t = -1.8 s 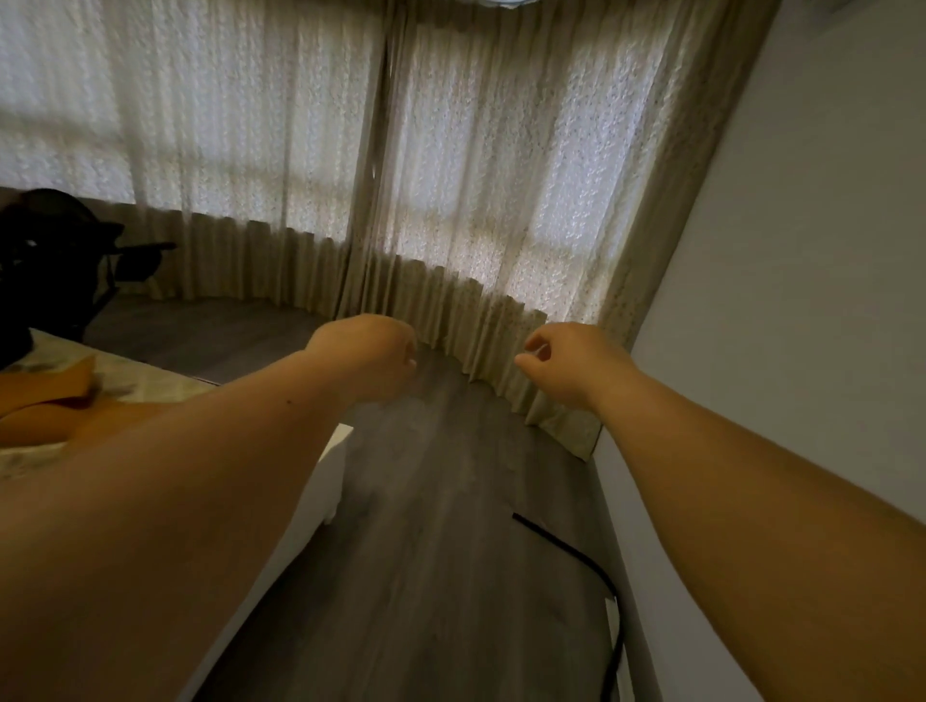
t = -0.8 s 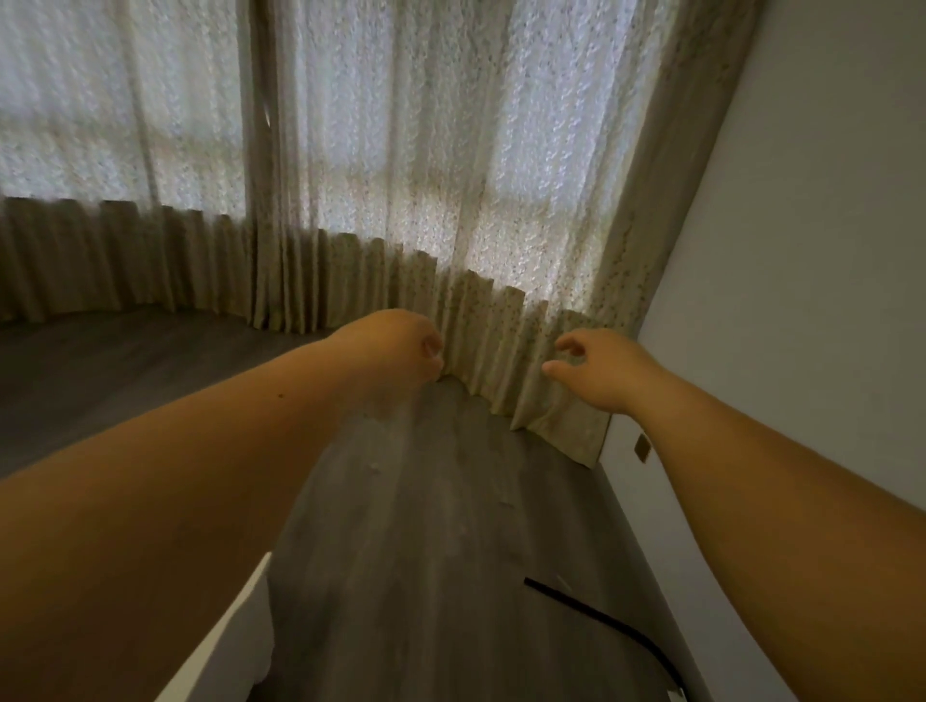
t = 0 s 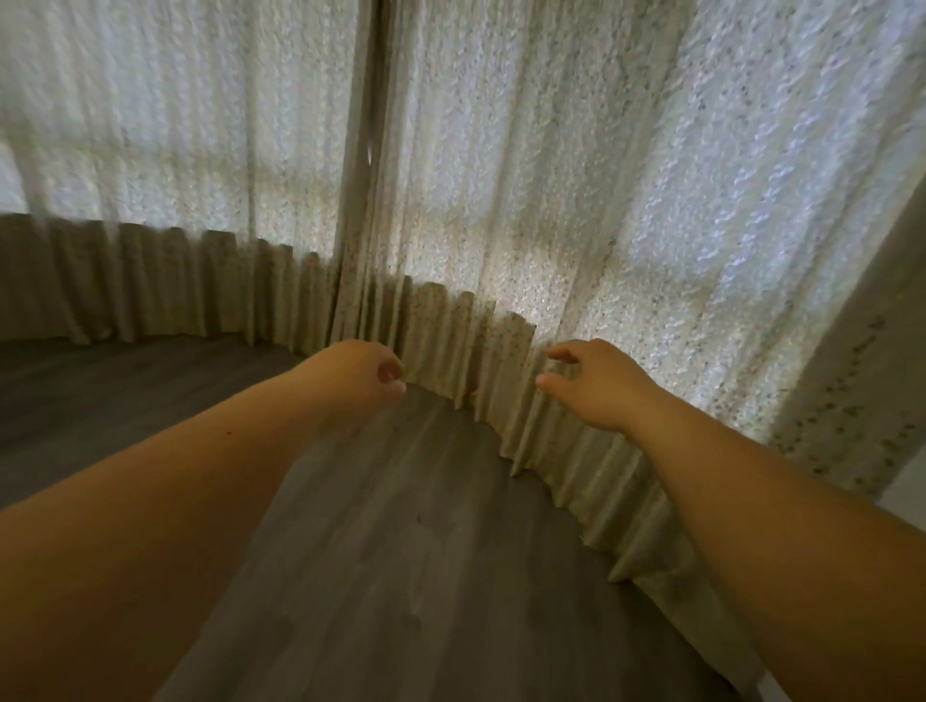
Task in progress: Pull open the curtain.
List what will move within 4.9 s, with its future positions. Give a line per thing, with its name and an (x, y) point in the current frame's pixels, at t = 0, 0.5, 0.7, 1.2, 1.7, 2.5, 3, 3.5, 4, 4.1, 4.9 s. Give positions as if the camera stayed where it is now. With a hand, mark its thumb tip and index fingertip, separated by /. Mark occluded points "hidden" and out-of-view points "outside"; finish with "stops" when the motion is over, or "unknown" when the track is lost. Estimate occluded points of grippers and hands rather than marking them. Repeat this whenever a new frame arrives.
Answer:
cream floral curtain panel: (181, 166) (181, 166) (181, 166) (181, 166) (181, 166) (181, 166) (181, 166) (324, 164) (294, 160) (283, 157) (231, 143)
left hand: (405, 381)/(403, 367) (415, 303)/(416, 299) (403, 277)/(404, 275) (325, 243)/(322, 240) (321, 212)/(319, 208) (308, 191)/(303, 184) (332, 188)/(325, 179) (340, 183)/(336, 182) (314, 177)/(299, 162) (305, 173)/(288, 159) (251, 162)/(230, 151)
right hand: (531, 374)/(543, 346) (499, 298)/(509, 288) (474, 269)/(478, 263) (376, 233)/(377, 227) (361, 212)/(367, 204) (337, 189)/(348, 180) (346, 174)/(361, 173) (349, 170)/(362, 167) (320, 166)/(333, 168) (312, 164)/(324, 165) (259, 152)/(265, 150)

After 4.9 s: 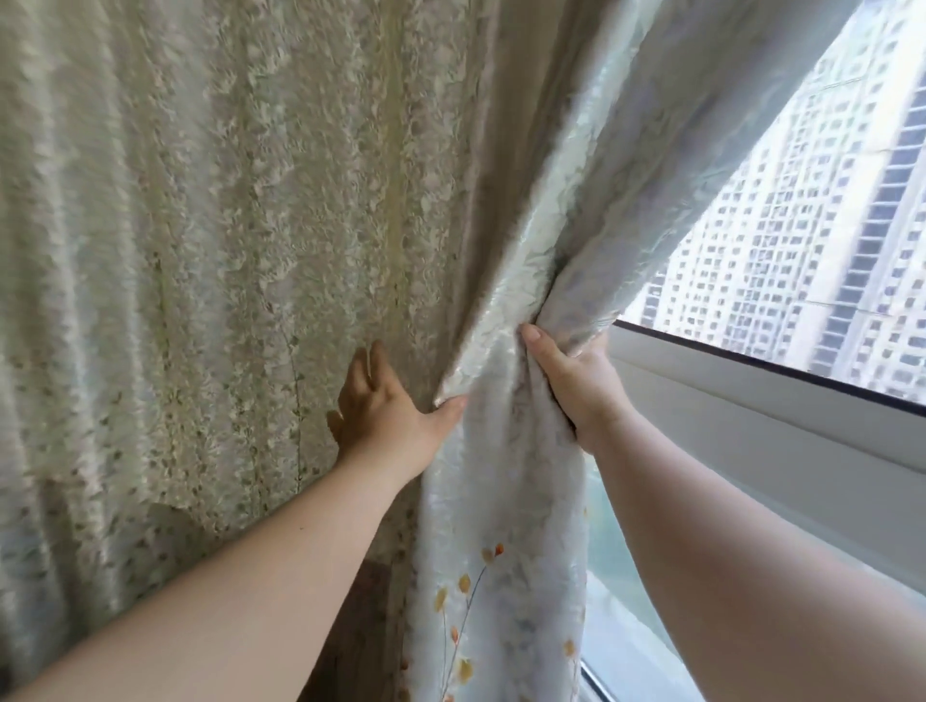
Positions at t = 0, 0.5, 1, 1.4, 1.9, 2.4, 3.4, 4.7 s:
cream floral curtain panel: (376, 290) (233, 275) (89, 236) outside outside outside outside outside
left hand: (463, 389)/(369, 331) (321, 342)/(232, 309) (167, 299)/(82, 271) (49, 278)/outside outside outside outside outside
right hand: (521, 329)/(565, 308) (358, 293)/(391, 275) (192, 257)/(213, 256) (82, 243)/(104, 244) outside outside outside outside

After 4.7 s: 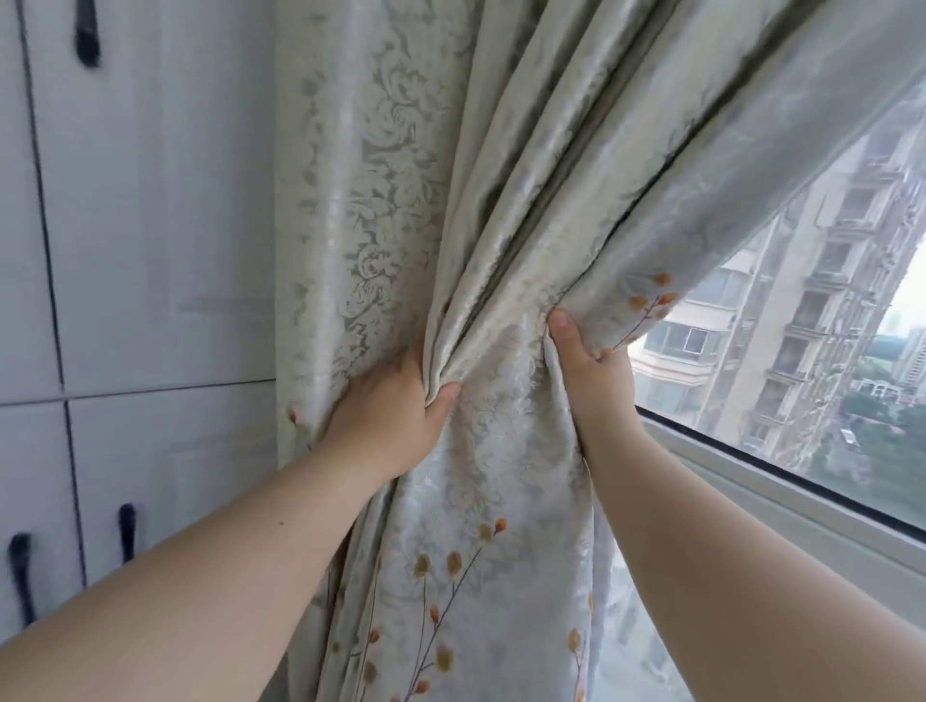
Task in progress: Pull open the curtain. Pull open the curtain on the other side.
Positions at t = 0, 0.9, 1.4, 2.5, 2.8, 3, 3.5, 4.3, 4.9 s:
cream floral curtain panel: (485, 304) (334, 304) (405, 426) hidden hidden hidden hidden hidden hidden
left hand: (458, 375)/(436, 345) (304, 375)/(298, 367) (421, 528)/(357, 448) unknown
right hand: (552, 308)/(571, 304) (379, 319)/(426, 324) (492, 509)/(570, 517) unknown

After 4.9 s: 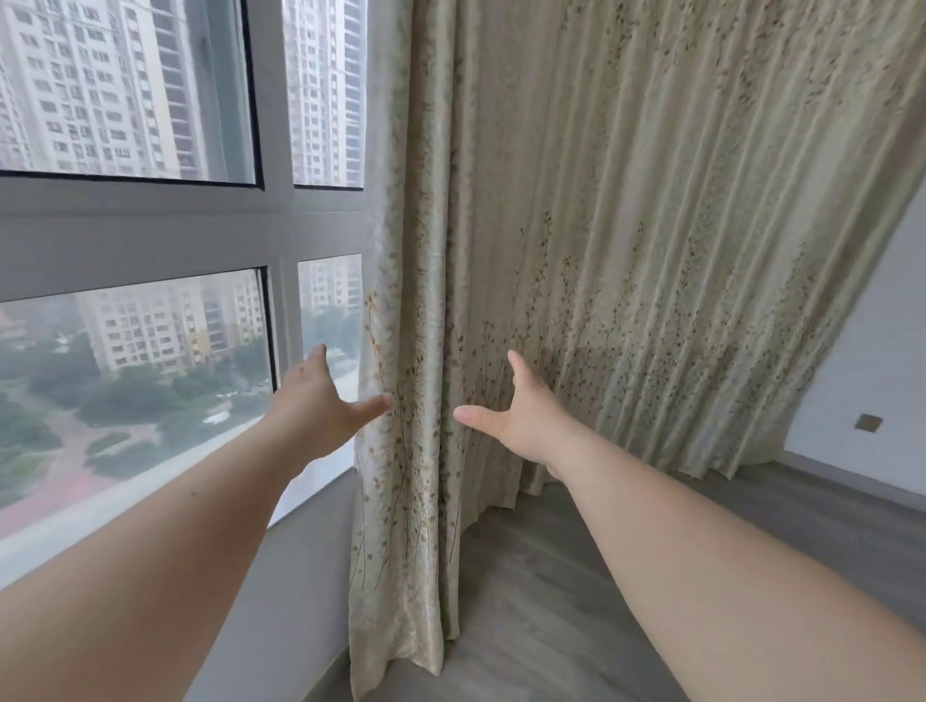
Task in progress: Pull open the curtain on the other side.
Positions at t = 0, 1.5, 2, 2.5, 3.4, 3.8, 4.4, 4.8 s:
cream floral curtain panel: (593, 261) (574, 225) (615, 232) (675, 240) (754, 246) (804, 248) (846, 243) (875, 248)
left hand: (394, 392)/(318, 337) (525, 212)/(500, 209) (586, 197)/(556, 192) (654, 213)/(639, 215) (757, 224)/(747, 222) (810, 226)/(800, 223) (850, 230)/(838, 226) (879, 237)/(869, 229)
right hand: (452, 404)/(512, 344) (522, 244)/(552, 229) (589, 237)/(623, 225) (665, 239)/(700, 230) (745, 235)/(781, 226) (800, 238)/(832, 231) (848, 243)/(873, 229) (875, 245)/(908, 234)

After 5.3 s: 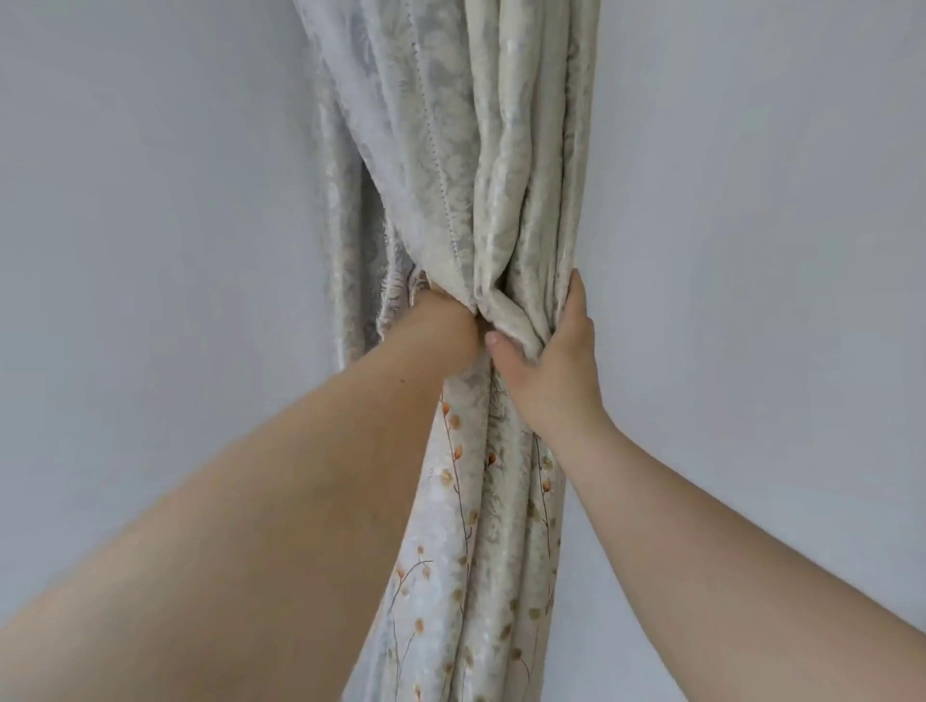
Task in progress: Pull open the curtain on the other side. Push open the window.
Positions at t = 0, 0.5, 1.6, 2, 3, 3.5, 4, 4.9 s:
cream floral curtain panel: (477, 326) (454, 378) outside outside hidden hidden hidden hidden
left hand: (461, 317)/(450, 309) (431, 355)/(344, 332) unknown
right hand: (485, 330)/(562, 268) (464, 391)/(502, 346) unknown

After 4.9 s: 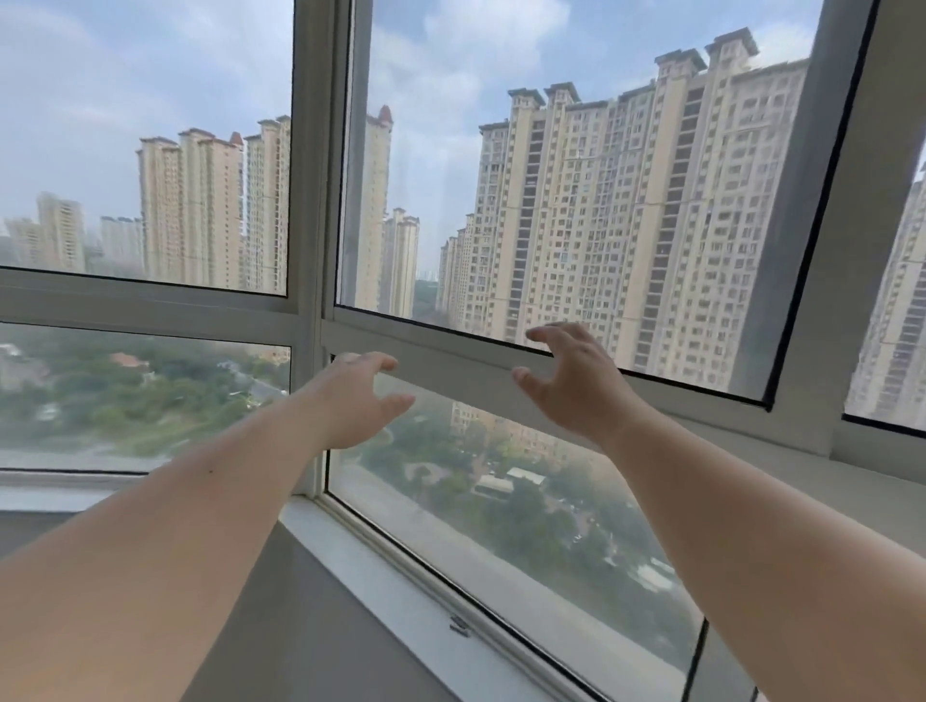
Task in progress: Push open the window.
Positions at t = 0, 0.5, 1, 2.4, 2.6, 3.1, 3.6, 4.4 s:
sliding glass window sash: (564, 181) (564, 181) (532, 226) (799, 212) (849, 213) outside outside outside
left hand: (412, 388)/(397, 355) (415, 315)/(400, 285) (467, 307)/(439, 271) (594, 335)/(561, 288) (614, 347)/(611, 300) (651, 330)/(622, 306) (774, 370)/(727, 314) (799, 368)/(740, 315)
right hand: (513, 365)/(528, 325) (472, 311)/(481, 263) (480, 306)/(486, 264) (606, 317)/(626, 275) (630, 313)/(649, 268) (702, 324)/(747, 278) (825, 346)/(911, 290) (858, 352)/outside

